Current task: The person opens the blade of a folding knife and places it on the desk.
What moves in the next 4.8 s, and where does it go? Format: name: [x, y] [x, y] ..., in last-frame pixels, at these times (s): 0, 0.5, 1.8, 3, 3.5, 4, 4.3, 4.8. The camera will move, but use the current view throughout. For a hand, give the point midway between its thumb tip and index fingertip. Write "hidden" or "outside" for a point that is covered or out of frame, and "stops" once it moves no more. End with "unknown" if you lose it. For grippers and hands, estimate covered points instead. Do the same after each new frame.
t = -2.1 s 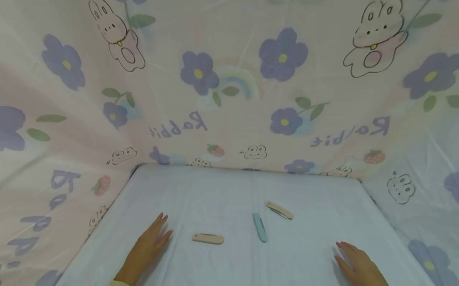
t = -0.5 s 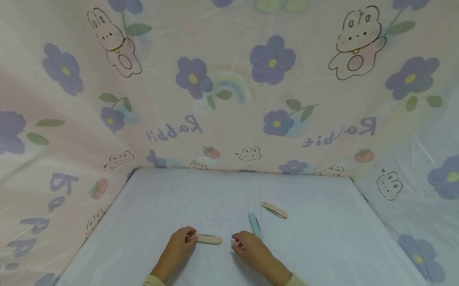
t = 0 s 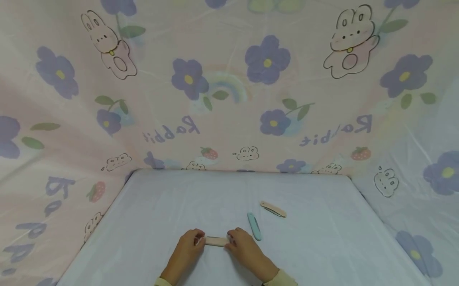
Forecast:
peach folding knife: [214, 241] [217, 241] [224, 238] [227, 253] [228, 253] stops
left hand: [207, 240] [210, 239] [222, 231] [225, 236] [229, 236] stops
right hand: [227, 243] [228, 244] [227, 242] [231, 246] [233, 247] [235, 249] stops

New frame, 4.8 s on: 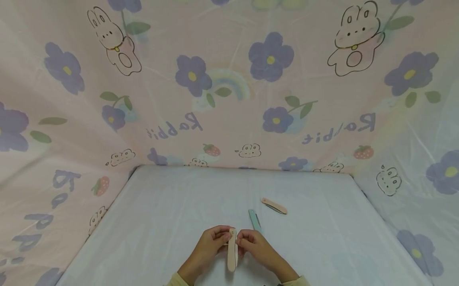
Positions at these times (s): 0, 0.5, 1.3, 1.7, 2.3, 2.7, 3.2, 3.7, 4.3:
peach folding knife: [232, 250] [231, 247] [232, 242] [233, 243] [232, 244] [233, 243] [232, 245] [236, 248] [241, 253]
left hand: [233, 233] [231, 231] [236, 234] [236, 235] [235, 236] [235, 238] [235, 242] [238, 248] [242, 255]
right hand: [239, 246] [237, 248] [240, 244] [241, 244] [244, 245] [246, 246] [249, 247] [255, 250] [261, 251]

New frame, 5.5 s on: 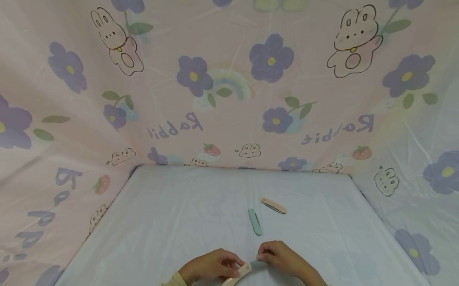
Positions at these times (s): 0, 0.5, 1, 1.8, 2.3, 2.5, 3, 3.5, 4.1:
peach folding knife: [245, 269] [246, 276] [246, 274] [242, 247] [234, 222] [232, 216] [226, 202] [225, 195] [226, 192]
left hand: [244, 274] [245, 280] [244, 278] [237, 251] [227, 225] [225, 217] [220, 203] [220, 195] [218, 193]
right hand: [262, 262] [262, 268] [261, 266] [259, 249] [253, 226] [249, 219] [240, 205] [240, 198] [240, 193]

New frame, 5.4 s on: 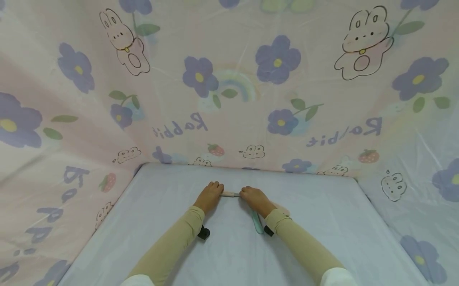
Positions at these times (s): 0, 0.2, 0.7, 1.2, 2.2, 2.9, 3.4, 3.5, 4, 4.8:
teal folding knife: [257, 222] [257, 222] [257, 222] [257, 222] [257, 222] [256, 226] [258, 228] [259, 227] [264, 229] [259, 226]
left hand: [223, 193] [222, 193] [229, 198] [238, 206] [254, 224] [257, 224] [259, 223] [259, 222] [262, 223] [257, 222]
right hand: [245, 197] [246, 199] [248, 200] [263, 208] [265, 222] [262, 223] [261, 225] [261, 227] [265, 228] [268, 220]

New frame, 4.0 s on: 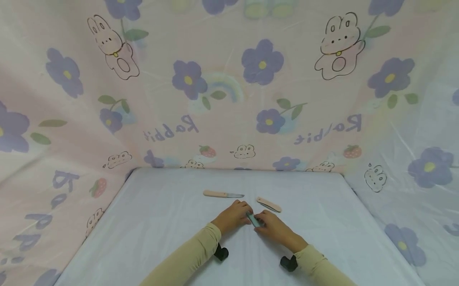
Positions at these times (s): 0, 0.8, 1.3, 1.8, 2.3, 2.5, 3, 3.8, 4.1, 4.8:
teal folding knife: [253, 220] [250, 217] [252, 213] [253, 215] [251, 223] [250, 223] [249, 222] [247, 225] stops
right hand: [257, 225] [260, 216] [260, 214] [260, 215] [257, 220] [256, 220] [255, 219] [253, 221] stops

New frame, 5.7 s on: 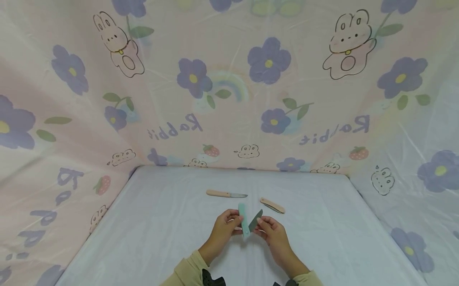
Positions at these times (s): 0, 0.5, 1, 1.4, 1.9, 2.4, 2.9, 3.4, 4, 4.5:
teal folding knife: [246, 225] [244, 223] [243, 219] [243, 219] [243, 224] [243, 224] [241, 222] [240, 218] [237, 217] [235, 215]
left hand: [244, 217] [240, 211] [236, 210] [234, 209] [236, 212] [236, 214] [233, 212] [230, 211] [225, 210] [222, 210]

